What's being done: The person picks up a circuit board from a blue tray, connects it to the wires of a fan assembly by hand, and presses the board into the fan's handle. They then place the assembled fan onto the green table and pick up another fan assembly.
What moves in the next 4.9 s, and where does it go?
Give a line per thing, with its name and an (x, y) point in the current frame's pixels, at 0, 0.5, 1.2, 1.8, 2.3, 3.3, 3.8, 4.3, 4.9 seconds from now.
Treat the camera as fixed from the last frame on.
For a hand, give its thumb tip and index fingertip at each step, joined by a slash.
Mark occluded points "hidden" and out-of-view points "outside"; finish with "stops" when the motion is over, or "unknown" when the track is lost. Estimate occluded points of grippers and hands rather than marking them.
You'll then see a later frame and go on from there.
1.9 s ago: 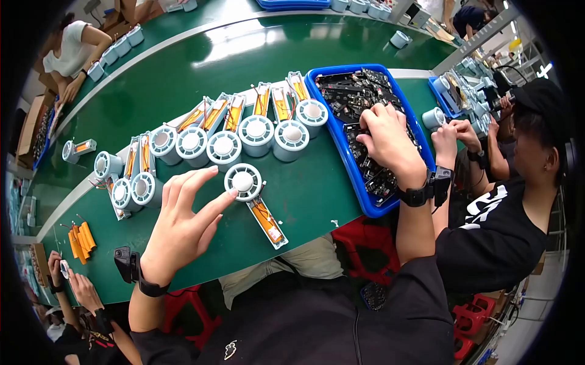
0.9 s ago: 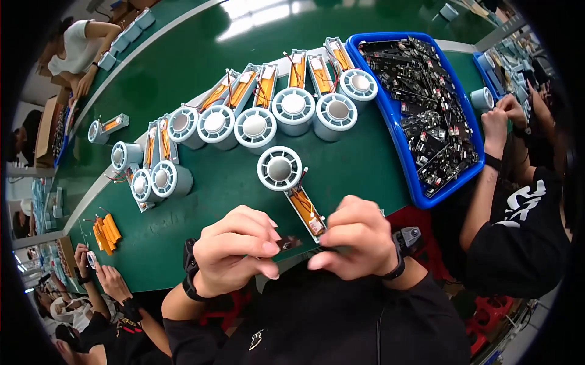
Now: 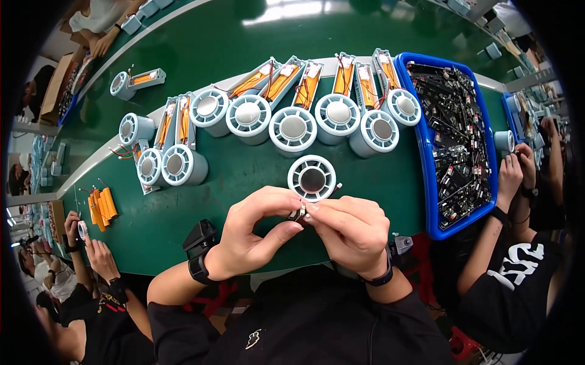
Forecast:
black circuit board: (295, 215) (275, 221) (275, 210) (296, 221) (304, 221) (273, 214) (283, 220) (294, 227) (277, 218)
left hand: (294, 226)/(301, 199) (282, 237)/(281, 216) (283, 217)/(291, 187) (293, 226)/(305, 208) (299, 222)/(309, 205) (269, 213)/(280, 206) (293, 222)/(302, 215) (293, 231)/(295, 213) (272, 220)/(275, 207)
right hand: (312, 214)/(310, 208) (290, 225)/(301, 216) (325, 246)/(327, 236) (316, 218)/(313, 210) (315, 210)/(314, 210) (293, 222)/(295, 216) (302, 227)/(304, 218) (310, 222)/(304, 217) (299, 223)/(300, 213)

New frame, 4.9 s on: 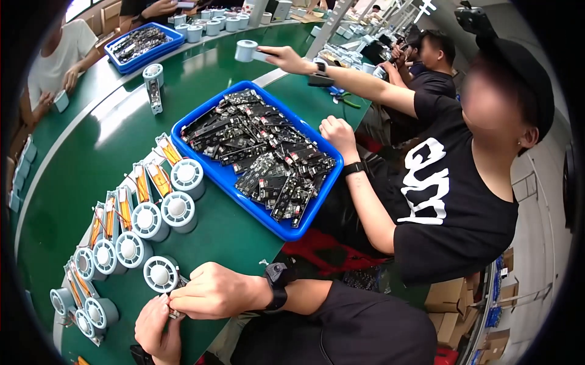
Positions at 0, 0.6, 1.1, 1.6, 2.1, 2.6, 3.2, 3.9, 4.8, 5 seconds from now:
black circuit board: (174, 313) (177, 314) (183, 312) (183, 311) (176, 304) (160, 295) (156, 292) (154, 292) (183, 309) (204, 295)
left hand: (175, 316)/(163, 307) (185, 312)/(171, 304) (185, 310)/(172, 300) (181, 310)/(173, 299) (186, 310)/(176, 296) (192, 314)/(177, 299) (188, 312)/(181, 301) (180, 304)/(176, 297) (185, 308)/(177, 293) (207, 312)/(193, 294)
right hand: (183, 308)/(174, 301) (187, 309)/(175, 305) (188, 315)/(179, 306) (186, 275)/(184, 265) (187, 287)/(180, 282) (193, 297)/(186, 299) (186, 295)/(162, 286) (193, 301)/(171, 285) (210, 304)/(206, 296) (205, 305)/(205, 293)

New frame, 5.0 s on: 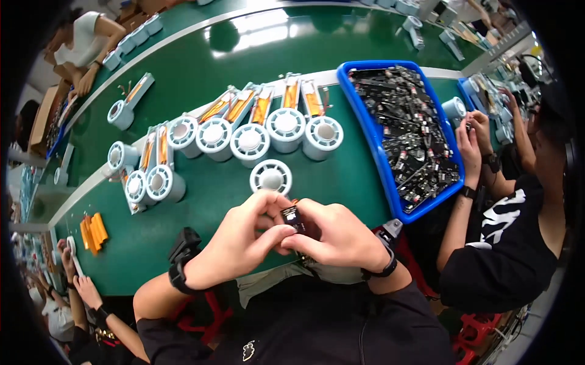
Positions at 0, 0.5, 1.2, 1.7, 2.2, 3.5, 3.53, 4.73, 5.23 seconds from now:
light blue handheld fan assembly: (272, 181) (279, 209) (268, 187) (273, 190) (271, 187) (173, 52) (169, 56) (224, 58) (224, 58)
black circuit board: (294, 224) (313, 207) (299, 203) (306, 208) (291, 208) (190, 27) (183, 32) (255, 30) (255, 30)
light blue handheld fan assembly: (126, 107) (126, 107) (126, 107) (126, 107) (126, 107) (126, 107) (126, 107) (298, 211) (289, 198)
left hand: (286, 240)/(285, 216) (281, 214)/(285, 209) (269, 216)/(276, 205) (273, 209)/(277, 201) (274, 212)/(279, 203) (168, 59)/(171, 53) (166, 62)/(167, 57) (260, 205)/(311, 188) (259, 202)/(305, 186)
right hand: (288, 233)/(294, 223) (298, 207)/(308, 200) (297, 225)/(293, 199) (309, 219)/(308, 196) (307, 216)/(300, 196) (309, 230)/(306, 219) (305, 232)/(303, 222) (388, 189)/(423, 165) (409, 180)/(429, 171)

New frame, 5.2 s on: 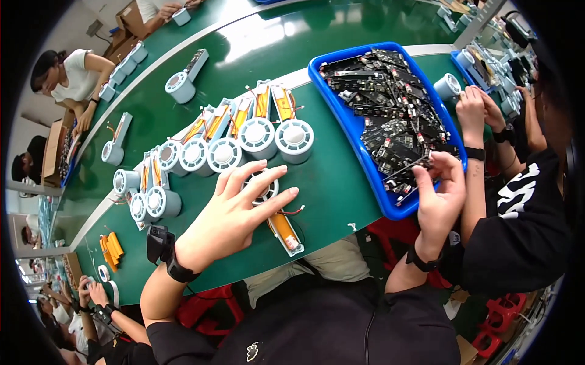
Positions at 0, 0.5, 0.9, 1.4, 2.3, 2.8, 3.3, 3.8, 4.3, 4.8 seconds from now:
light blue handheld fan assembly: (271, 203) (259, 193) stops
black circuit board: (408, 168) (252, 253) (226, 240) (247, 226) (256, 224) (261, 231) (235, 214) (248, 217) (252, 216) (256, 224)
left hand: (246, 209)/(286, 189) (247, 249)/(253, 218) (245, 235)/(234, 202) (257, 229)/(262, 200) (266, 231)/(267, 205) (271, 238)/(276, 217) (246, 220)/(247, 196) (250, 223)/(246, 201) (255, 226)/(247, 204) (256, 226)/(251, 211)
right hand: (403, 170)/(426, 157) (278, 273)/(279, 267) (280, 227)/(271, 218) (267, 217)/(262, 211) (273, 213)/(272, 211) (274, 216)/(284, 212) (299, 195)/(296, 188) (260, 206)/(252, 201) (261, 212)/(255, 208) (267, 218)/(259, 215)

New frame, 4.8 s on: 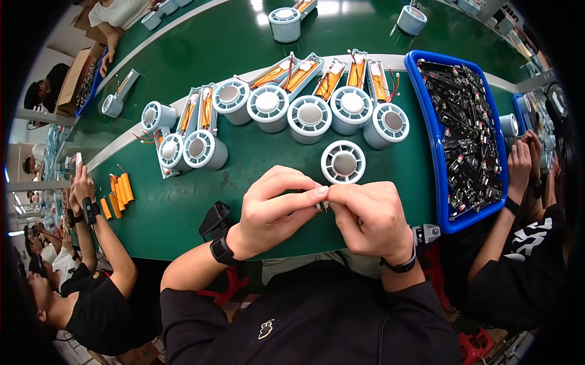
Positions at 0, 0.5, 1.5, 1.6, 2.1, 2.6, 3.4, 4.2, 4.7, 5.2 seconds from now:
black circuit board: (321, 205) (326, 210) (326, 206) (328, 207) (312, 196) (313, 201) (319, 186) (325, 185) (309, 179) (309, 172)
left hand: (315, 206)/(325, 190) (319, 209)/(334, 197) (319, 207)/(332, 194) (319, 206)/(331, 195) (308, 199)/(322, 184) (309, 216)/(334, 206) (330, 228)/(338, 202) (335, 224)/(342, 203) (320, 219)/(327, 204) (317, 203)/(324, 193)
right hand: (334, 201)/(330, 197) (341, 205)/(335, 200) (327, 210)/(328, 197) (329, 210)/(329, 197) (358, 209)/(355, 196) (361, 207)/(360, 193) (344, 212)/(341, 208) (351, 216)/(346, 209) (337, 218)/(331, 207) (339, 213)/(324, 205)

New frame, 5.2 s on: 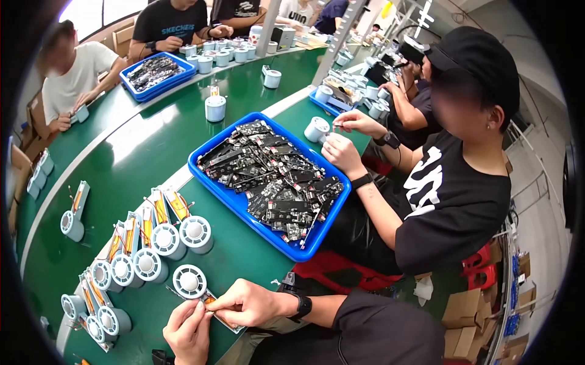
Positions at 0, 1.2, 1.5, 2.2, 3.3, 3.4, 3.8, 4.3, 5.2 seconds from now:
light blue handheld fan assembly: (197, 290) (197, 290) (209, 299) (220, 289) (208, 283) (207, 282) (210, 280) (213, 282) (93, 202)
black circuit board: (180, 297) (233, 309) (235, 293) (238, 272) (244, 279) (243, 279) (243, 280) (238, 283) (98, 190)
left hand: (203, 312)/(200, 303) (224, 305)/(218, 296) (212, 288)/(216, 278) (228, 289)/(222, 283) (216, 301)/(215, 293) (216, 299)/(214, 292) (217, 299)/(214, 290) (225, 296)/(227, 290) (97, 225)/(92, 213)
right hand: (219, 310)/(205, 311) (234, 310)/(231, 303) (242, 301)/(239, 289) (243, 280)/(234, 272) (244, 289)/(228, 270) (243, 290)/(226, 271) (248, 276)/(228, 271) (246, 276)/(233, 271) (249, 278)/(242, 276)

